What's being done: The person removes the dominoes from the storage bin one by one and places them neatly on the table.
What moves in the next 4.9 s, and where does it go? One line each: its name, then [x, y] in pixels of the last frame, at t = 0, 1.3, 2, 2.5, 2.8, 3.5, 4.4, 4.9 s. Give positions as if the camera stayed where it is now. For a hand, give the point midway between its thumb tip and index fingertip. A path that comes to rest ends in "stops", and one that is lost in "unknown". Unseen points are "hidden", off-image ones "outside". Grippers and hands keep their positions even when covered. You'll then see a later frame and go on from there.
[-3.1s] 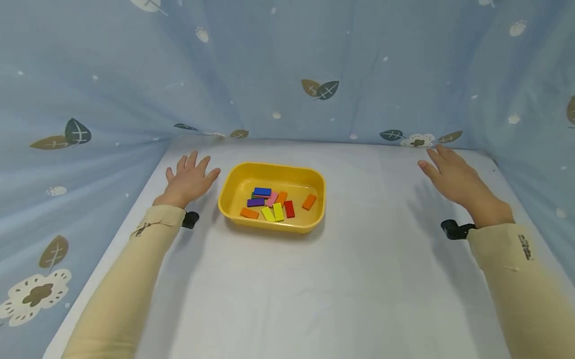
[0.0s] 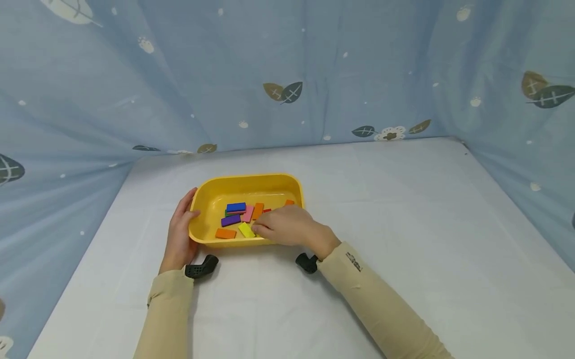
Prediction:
yellow domino: hidden [260, 231] [294, 190] [312, 177] [318, 179] [322, 187] stops
right hand: [258, 236] [255, 232] [290, 185] [309, 173] [314, 178] [320, 188] [320, 188] [306, 180]

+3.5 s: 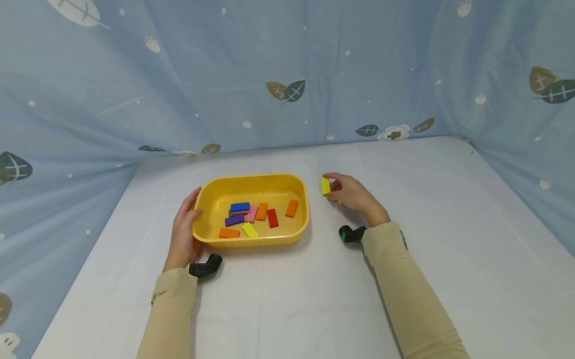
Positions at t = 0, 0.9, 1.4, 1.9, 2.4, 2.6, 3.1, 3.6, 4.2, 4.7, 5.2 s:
right hand: [323, 187] [323, 187] [308, 179] [283, 186] [266, 212] [263, 221] [265, 228] [267, 229] [272, 231] stops

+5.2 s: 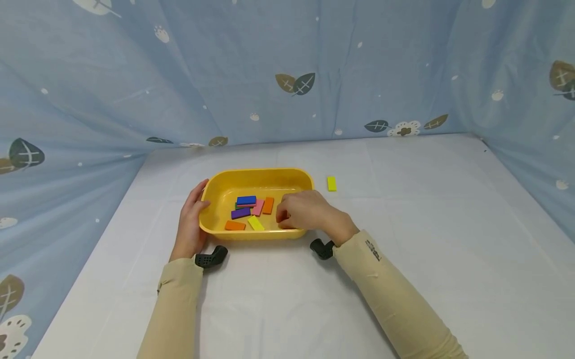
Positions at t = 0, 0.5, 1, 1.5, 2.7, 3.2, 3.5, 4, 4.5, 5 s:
red domino: hidden hidden [290, 226] [289, 216] [339, 176] [346, 186] [345, 187] [344, 185] stops
right hand: [278, 227] [280, 225] [280, 225] [278, 206] [336, 166] [344, 176] [345, 178] [343, 186] stops

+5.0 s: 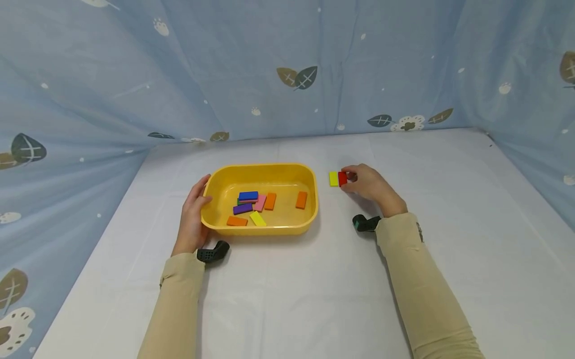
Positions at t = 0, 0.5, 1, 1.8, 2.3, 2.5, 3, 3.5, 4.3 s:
orange domino: [301, 199] [301, 199] [301, 199] hidden hidden hidden hidden hidden [298, 222]
right hand: [342, 179] [338, 165] [306, 170] [288, 200] [291, 211] [291, 213] [289, 209] [291, 214] [290, 222]

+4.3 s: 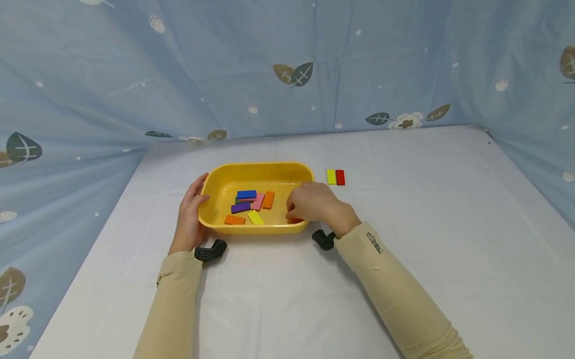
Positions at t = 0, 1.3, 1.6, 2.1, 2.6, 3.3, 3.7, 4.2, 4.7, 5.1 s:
orange domino: [295, 220] [287, 222] [287, 221] [302, 181] [335, 166] [353, 172] [351, 178] stops
right hand: [287, 220] [288, 223] [289, 224] [301, 181] [329, 161] [351, 168] [352, 173] [350, 177] [344, 166] [307, 162]

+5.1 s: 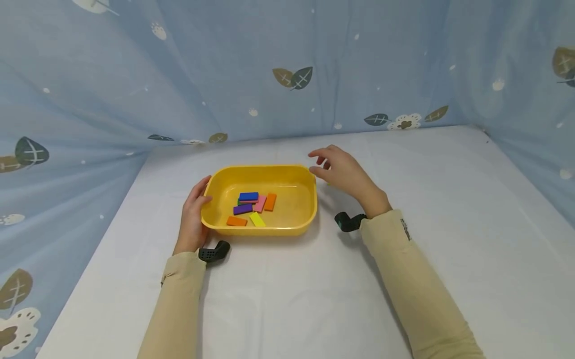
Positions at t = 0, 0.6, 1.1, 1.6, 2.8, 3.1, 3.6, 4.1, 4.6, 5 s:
orange domino: [270, 202] [270, 202] [268, 204] [277, 211] [311, 164] [331, 160] [359, 172] [362, 175] stops
right hand: [307, 164] [265, 204] [264, 216] [273, 220] [305, 166] [326, 159] [356, 167] [363, 176] stops

